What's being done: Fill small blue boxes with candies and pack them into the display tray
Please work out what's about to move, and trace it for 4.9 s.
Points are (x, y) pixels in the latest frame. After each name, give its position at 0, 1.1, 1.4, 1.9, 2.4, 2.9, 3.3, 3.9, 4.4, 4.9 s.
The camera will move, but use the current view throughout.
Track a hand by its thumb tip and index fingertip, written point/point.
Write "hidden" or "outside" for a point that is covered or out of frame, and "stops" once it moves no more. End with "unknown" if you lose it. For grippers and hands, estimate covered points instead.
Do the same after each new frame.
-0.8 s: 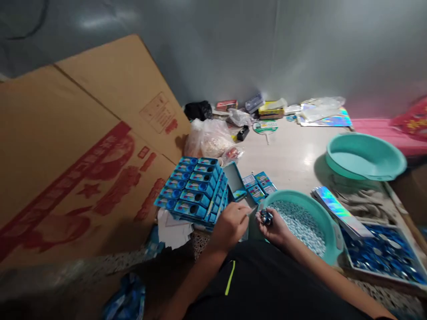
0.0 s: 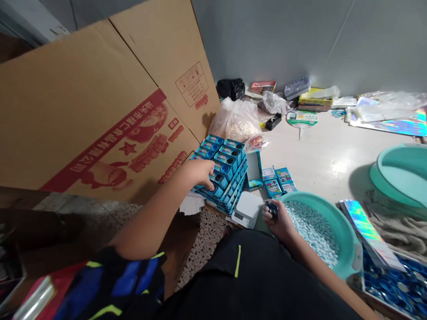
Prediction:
handful of round blue candies: (272, 210) (268, 204) (278, 206) (278, 209) (271, 207) (282, 210) (279, 207) (268, 204) (262, 203) (274, 202)
round blue candy: hidden (200, 190) (211, 173) (218, 173) stops
round blue candy: hidden hidden hidden hidden hidden (220, 153) (225, 166) stops
left hand: (210, 188)/(210, 175) (217, 190)/(221, 182) (216, 181)/(214, 175) (218, 180)/(214, 169) (271, 213)/(272, 201) (226, 160)/(228, 157) (229, 159)/(229, 147) (267, 197)/(266, 186) (266, 207)/(261, 187) (233, 159)/(237, 156)
right hand: (269, 200)/(269, 203) (258, 206)/(256, 200) (267, 205)/(266, 199) (266, 208)/(265, 203) (260, 210)/(256, 199) (270, 208)/(268, 199) (269, 208)/(266, 199) (259, 204)/(256, 190) (254, 208)/(250, 192) (262, 202)/(258, 195)

